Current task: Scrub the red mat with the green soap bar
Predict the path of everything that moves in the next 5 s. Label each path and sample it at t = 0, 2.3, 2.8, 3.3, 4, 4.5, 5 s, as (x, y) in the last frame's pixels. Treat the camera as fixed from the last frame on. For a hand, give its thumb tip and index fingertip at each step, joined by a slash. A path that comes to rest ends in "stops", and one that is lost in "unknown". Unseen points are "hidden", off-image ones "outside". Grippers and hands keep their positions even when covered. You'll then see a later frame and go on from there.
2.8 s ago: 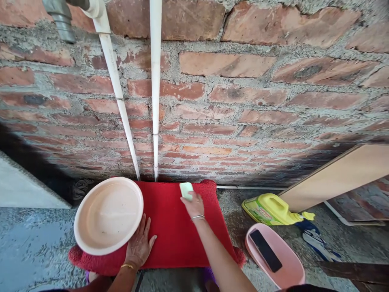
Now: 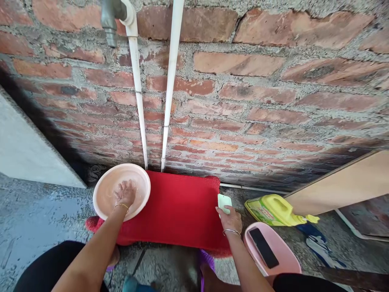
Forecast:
green soap bar: hidden hidden (188, 225) (177, 203) (166, 181) (174, 177) (193, 175)
left hand: (134, 187)/(130, 181) (161, 209)/(159, 197) (156, 214)/(155, 202) stops

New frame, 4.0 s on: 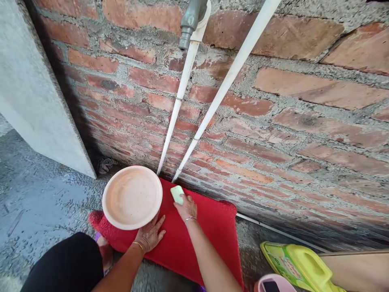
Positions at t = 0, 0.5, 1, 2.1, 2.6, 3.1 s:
green soap bar: (177, 195) (187, 193) (208, 197) (226, 225) (179, 207) (201, 213)
right hand: (176, 203)/(178, 196) (182, 199)/(187, 195) (205, 201)/(209, 199) (215, 224)/(221, 225) (178, 217)/(181, 211) (189, 214)/(193, 211)

